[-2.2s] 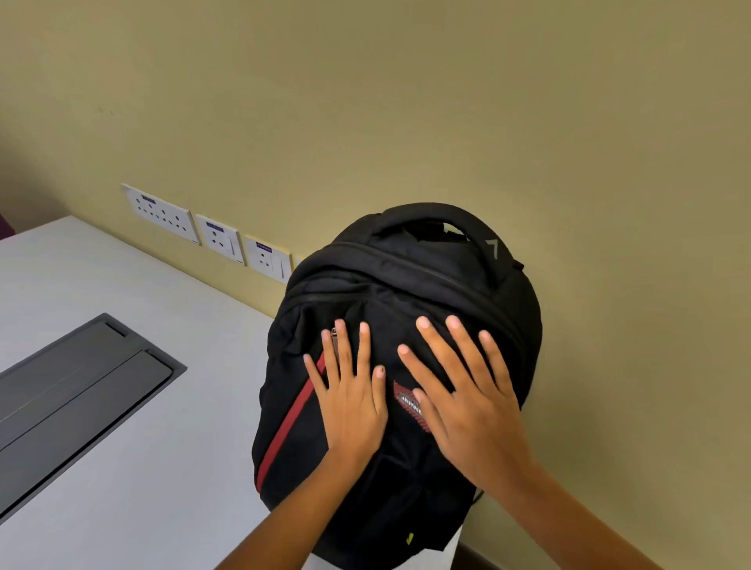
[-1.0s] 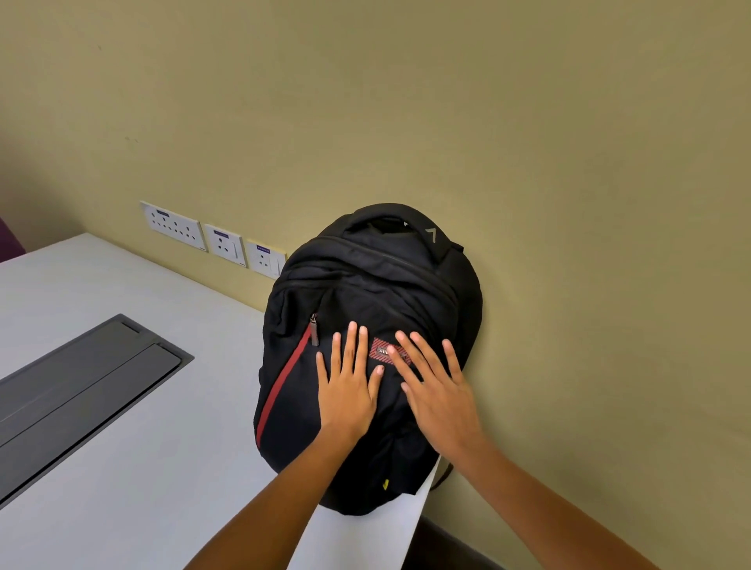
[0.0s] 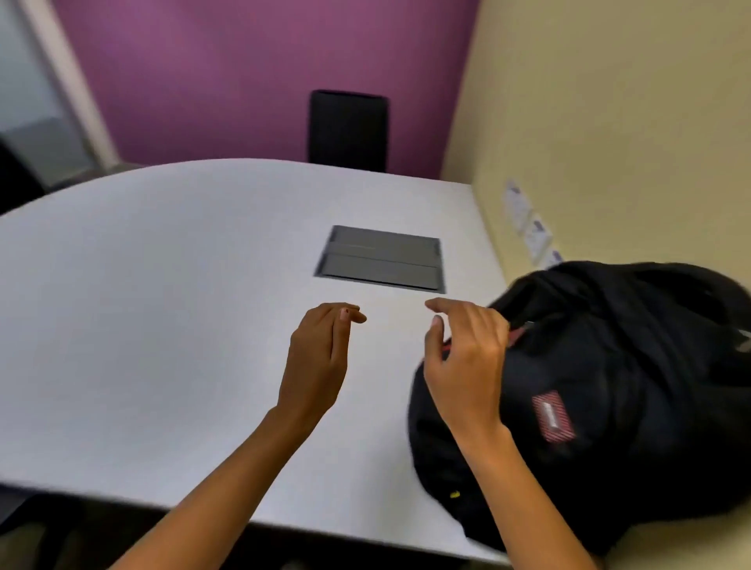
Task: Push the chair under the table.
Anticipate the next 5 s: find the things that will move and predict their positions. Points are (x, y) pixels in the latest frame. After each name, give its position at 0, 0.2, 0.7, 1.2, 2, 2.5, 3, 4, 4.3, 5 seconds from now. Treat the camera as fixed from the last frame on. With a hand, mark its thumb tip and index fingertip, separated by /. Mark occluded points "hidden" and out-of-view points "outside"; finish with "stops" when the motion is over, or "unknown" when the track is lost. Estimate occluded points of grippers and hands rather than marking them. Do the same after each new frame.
black office chair: (26, 517) (26, 517) (26, 517) (26, 517) (26, 517) (26, 517) (26, 517) outside outside outside
left hand: (337, 310)/(362, 319) (208, 350)/(249, 351) outside unknown
right hand: (442, 318)/(431, 306) (345, 328)/(333, 315) (22, 493)/outside outside outside outside outside outside outside outside

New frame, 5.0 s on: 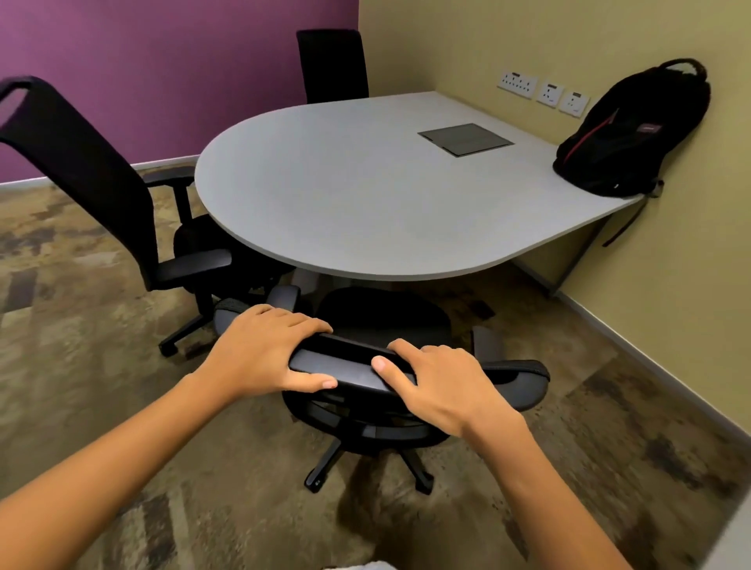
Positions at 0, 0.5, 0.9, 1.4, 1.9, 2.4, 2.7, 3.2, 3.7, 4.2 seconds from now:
black office chair: (373, 394) (376, 421) (406, 429) (457, 432) (500, 423) (547, 396) (568, 379) (613, 350) (627, 334) (637, 310)
left hand: (335, 375)/(327, 329) (340, 416)/(332, 355) (393, 441)/(378, 372) (487, 450)/(459, 380) (593, 421)/(544, 366) (693, 379)/(634, 332) (726, 341)/(660, 306) outside/(696, 276) outside/(746, 252) outside
right hand: (379, 361)/(382, 340) (397, 402)/(404, 368) (454, 428)/(461, 392) (562, 433)/(555, 415) (655, 409)/(637, 401) (728, 362)/(702, 359) outside/(729, 326) outside outside outside

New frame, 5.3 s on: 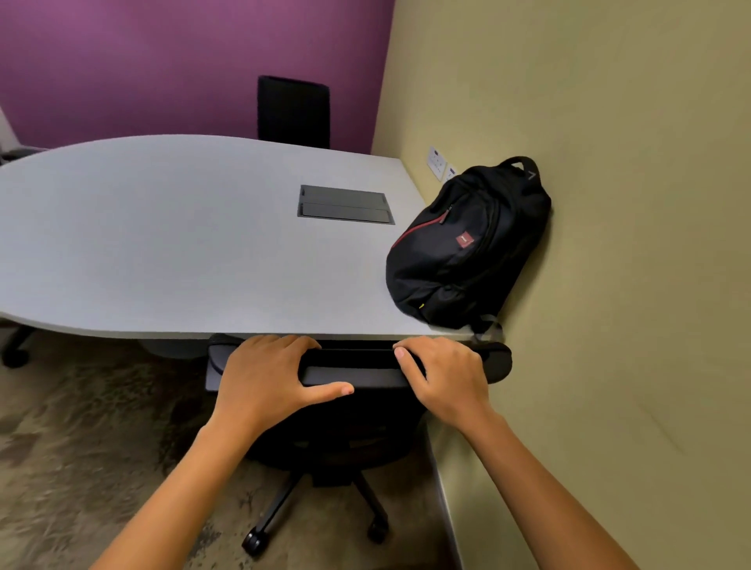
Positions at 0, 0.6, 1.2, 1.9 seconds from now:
black office chair: (346, 414) (370, 371) (360, 340) (376, 345)
left hand: (358, 381)/(325, 342) (365, 329)/(338, 301) (366, 294)/(339, 275) (357, 278)/(329, 251)
right hand: (403, 344)/(400, 347) (404, 304)/(402, 309) (406, 272)/(401, 279) (409, 277)/(406, 285)

